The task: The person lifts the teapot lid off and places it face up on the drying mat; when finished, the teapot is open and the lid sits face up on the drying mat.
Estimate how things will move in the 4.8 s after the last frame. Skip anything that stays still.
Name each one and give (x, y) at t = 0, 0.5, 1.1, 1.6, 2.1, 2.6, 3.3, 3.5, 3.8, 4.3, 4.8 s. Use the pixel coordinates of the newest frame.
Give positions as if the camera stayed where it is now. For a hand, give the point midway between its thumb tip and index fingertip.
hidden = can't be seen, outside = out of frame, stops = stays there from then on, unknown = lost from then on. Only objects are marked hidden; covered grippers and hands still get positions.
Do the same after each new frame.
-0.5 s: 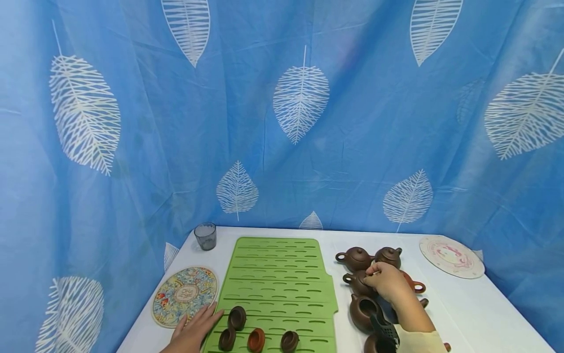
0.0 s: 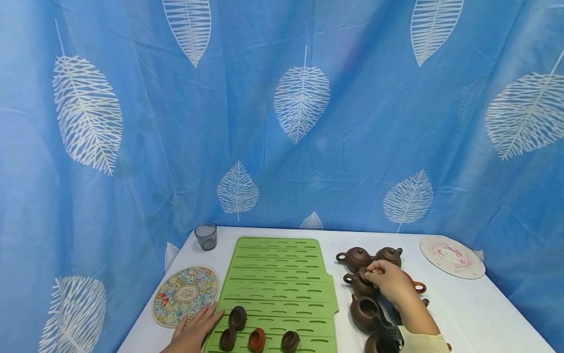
small dark brown teapot lid: (365, 273) (366, 266) (365, 259) (354, 254) (326, 260) (299, 270) (271, 300) (269, 306) (267, 310) (268, 312) (271, 313)
right hand: (369, 275) (365, 266) (365, 263) (352, 258) (327, 263) (299, 274) (273, 306) (273, 312) (273, 317) (274, 319) (279, 318)

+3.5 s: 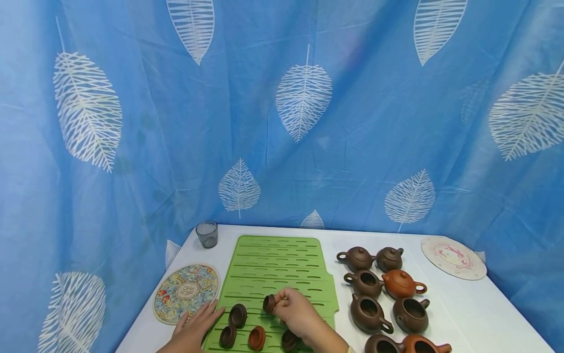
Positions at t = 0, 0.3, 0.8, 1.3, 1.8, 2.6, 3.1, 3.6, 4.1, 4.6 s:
right hand: (273, 310) (273, 315) (274, 317) (278, 316) (280, 316) (318, 274) (372, 262) (404, 267) (403, 275) (406, 277)

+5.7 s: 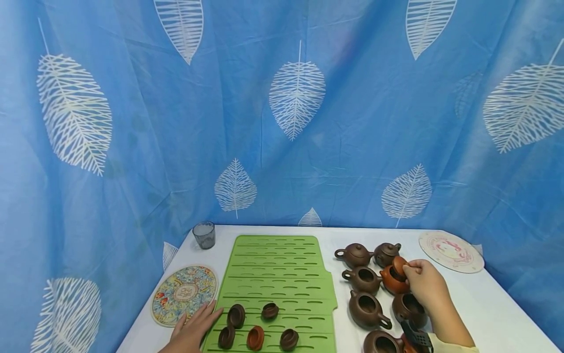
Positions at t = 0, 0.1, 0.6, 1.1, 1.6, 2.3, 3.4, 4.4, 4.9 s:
orange-red clay teapot lid: (400, 266) (401, 263) (398, 263) (395, 272) (395, 273) (393, 274) (394, 260) (369, 257) (327, 263)
right hand: (410, 266) (411, 264) (409, 267) (403, 270) (398, 280) (393, 290) (399, 266) (370, 259) (326, 268)

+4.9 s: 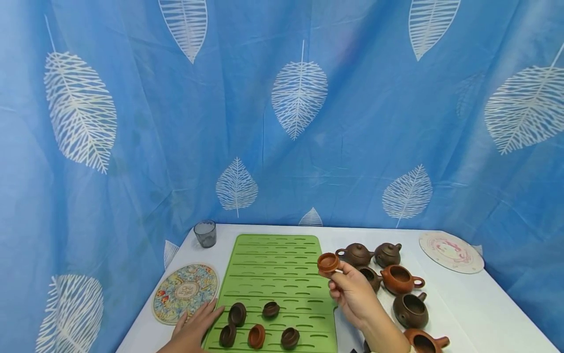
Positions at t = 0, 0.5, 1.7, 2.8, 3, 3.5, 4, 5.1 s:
orange-red clay teapot lid: (329, 263) (303, 277) (294, 303) stops
right hand: (327, 267) (301, 282) (298, 309) (323, 278) (339, 261) (362, 238) (361, 240) (362, 246)

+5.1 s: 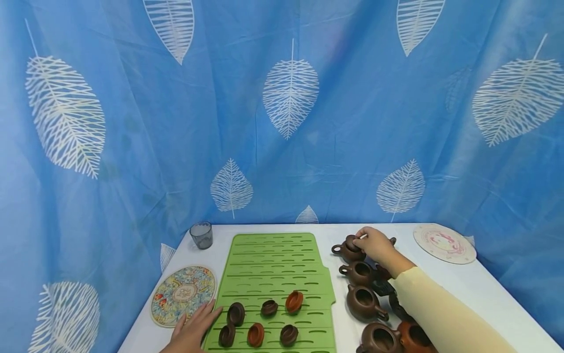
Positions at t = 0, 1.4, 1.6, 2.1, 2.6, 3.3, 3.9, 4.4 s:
dark brown teapot lid: (352, 241) (354, 229) (346, 231) (318, 237) (287, 247) (252, 260) (239, 281) (239, 283)
right hand: (358, 242) (355, 233) (347, 235) (319, 241) (288, 250) (255, 265) (244, 284) (243, 287)

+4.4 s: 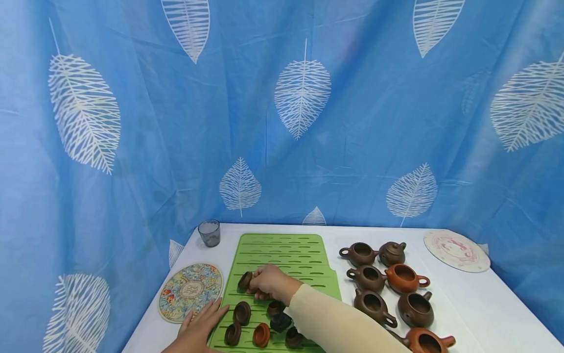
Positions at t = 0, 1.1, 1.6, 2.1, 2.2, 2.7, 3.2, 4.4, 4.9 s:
right hand: (250, 286) (277, 268) (307, 254) (338, 248) (344, 247) (380, 241) (393, 246) (397, 247) (399, 243)

